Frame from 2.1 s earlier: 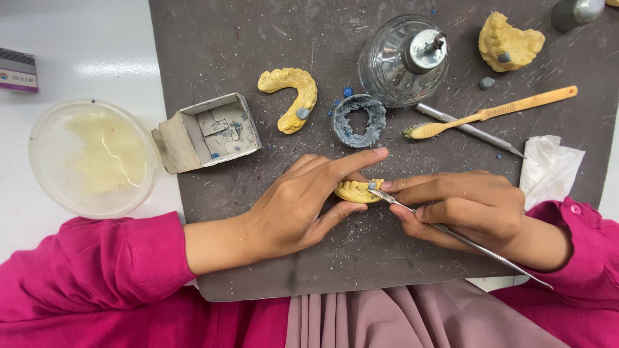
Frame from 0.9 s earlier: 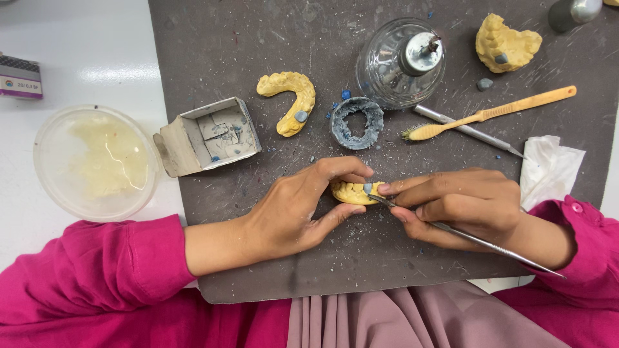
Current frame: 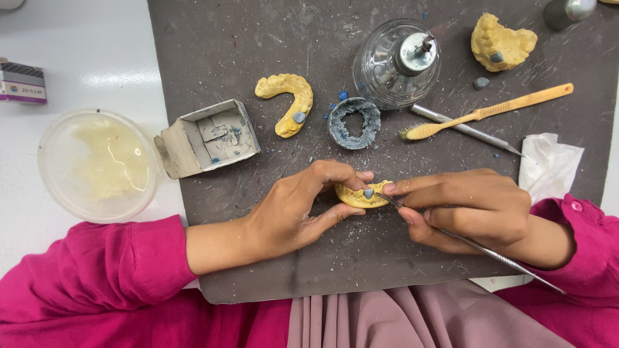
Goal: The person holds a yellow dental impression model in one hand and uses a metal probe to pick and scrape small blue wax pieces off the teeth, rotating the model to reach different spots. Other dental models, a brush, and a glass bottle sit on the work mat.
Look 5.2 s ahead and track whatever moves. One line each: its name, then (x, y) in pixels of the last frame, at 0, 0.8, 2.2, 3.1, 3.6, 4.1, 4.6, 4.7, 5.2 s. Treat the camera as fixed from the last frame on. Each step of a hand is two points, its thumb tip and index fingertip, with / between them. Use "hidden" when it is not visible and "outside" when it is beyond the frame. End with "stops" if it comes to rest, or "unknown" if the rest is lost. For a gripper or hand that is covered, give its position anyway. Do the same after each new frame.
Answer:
double-ended metal wax carving probe: (468, 242) (465, 248) (458, 253) (457, 257) (467, 256) stops
left hand: (356, 214)/(351, 180) (357, 212)/(353, 183) (353, 221)/(375, 176) (356, 221)/(380, 166) (352, 225)/(374, 175) (362, 225)/(373, 181) stops
right hand: (401, 211)/(431, 216) (395, 220)/(430, 223) (394, 218)/(414, 224) (400, 223)/(414, 222) (403, 223)/(422, 229) (396, 228)/(421, 228) (396, 218)/(422, 226) stops

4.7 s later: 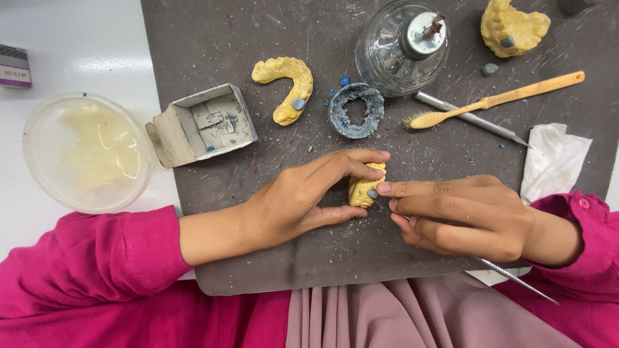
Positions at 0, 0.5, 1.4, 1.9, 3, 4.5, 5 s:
double-ended metal wax carving probe: (468, 252) (468, 251) (469, 252) (469, 254) (471, 242) (471, 245) (484, 230)
right hand: (397, 209)/(423, 221) (397, 210)/(425, 219) (395, 211)/(423, 222) (394, 209)/(420, 220) (403, 209)/(418, 210) (401, 209)/(424, 216) (403, 201)/(424, 200)

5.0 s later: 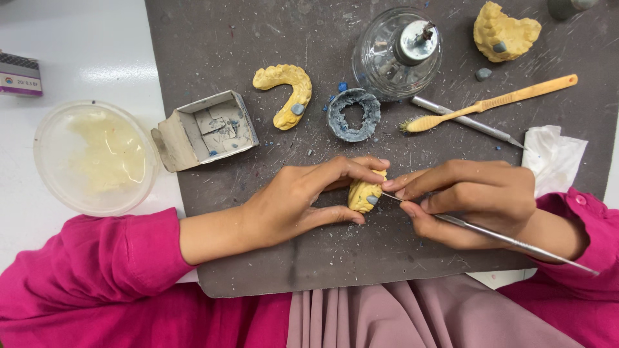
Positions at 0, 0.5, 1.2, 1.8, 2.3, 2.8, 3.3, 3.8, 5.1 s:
yellow dental model with blue wax tooth: (366, 192) (364, 193) (362, 191) (361, 191) (360, 192) (363, 191) (363, 189) (362, 192) (348, 201)
double-ended metal wax carving probe: (483, 231) (468, 248) (463, 249) (457, 246) (458, 250) (459, 242) (460, 240) (460, 237) (445, 245)
left hand: (359, 222)/(380, 178) (359, 223)/(374, 177) (358, 222)/(371, 176) (358, 224)/(366, 178) (358, 222)/(368, 175) (355, 217)/(371, 175) (356, 216)/(370, 172) (359, 223)/(372, 173) (359, 223)/(351, 190)
right hand: (403, 204)/(423, 202) (397, 217)/(421, 222) (390, 213)/(419, 219) (388, 211)/(419, 218) (389, 218)/(415, 222) (393, 213)/(414, 217) (392, 210)/(417, 212) (392, 203)/(419, 207) (381, 222)/(387, 214)

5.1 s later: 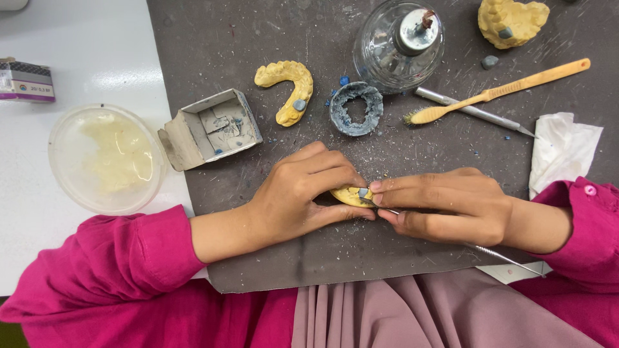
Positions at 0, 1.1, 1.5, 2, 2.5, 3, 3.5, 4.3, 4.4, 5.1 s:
yellow dental model with blue wax tooth: (354, 196) (355, 199) (352, 197) (356, 198) (349, 187) (333, 199) (324, 194) (353, 181) (353, 180) (343, 184)
double-ended metal wax carving probe: (454, 239) (456, 237) (462, 234) (468, 242) (480, 199) (446, 203) (436, 196) (453, 177) (452, 170) (431, 191)
left hand: (366, 218)/(357, 185) (365, 221)/(358, 191) (366, 220)/(356, 187) (367, 217)/(357, 189) (367, 202)/(348, 170) (359, 208)/(344, 191) (349, 218)/(327, 190) (354, 208)/(350, 166) (353, 206)/(353, 167) (355, 210)/(354, 171)
right hand: (388, 217)/(393, 209) (388, 210)/(394, 205) (389, 208)/(412, 209) (386, 213)/(416, 215) (414, 178)/(407, 156) (373, 200)/(362, 176) (367, 196)/(359, 165) (386, 182)/(372, 160) (385, 179)/(369, 159) (368, 186)/(349, 161)

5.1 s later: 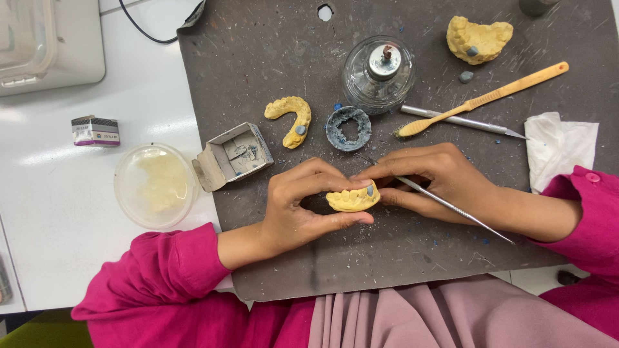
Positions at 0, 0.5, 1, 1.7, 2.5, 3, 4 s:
yellow dental model with blue wax tooth: (353, 198) (355, 197) (386, 196) (404, 182) (371, 188) (374, 198) (375, 197)
double-ended metal wax carving probe: (440, 200) (438, 194) (464, 194) (481, 196) (506, 215) (465, 229) (485, 232)
left hand: (365, 222)/(360, 184) (363, 217)/(360, 185) (368, 215)/(368, 186) (377, 201)/(389, 150) (366, 206)/(393, 152) (381, 213)/(397, 173) (383, 218)/(396, 169)
right hand: (378, 199)/(358, 177) (381, 189)/(362, 168) (403, 207)/(406, 179) (417, 208)/(430, 181) (461, 185)/(475, 164) (413, 225)/(411, 198) (420, 210)/(443, 202)

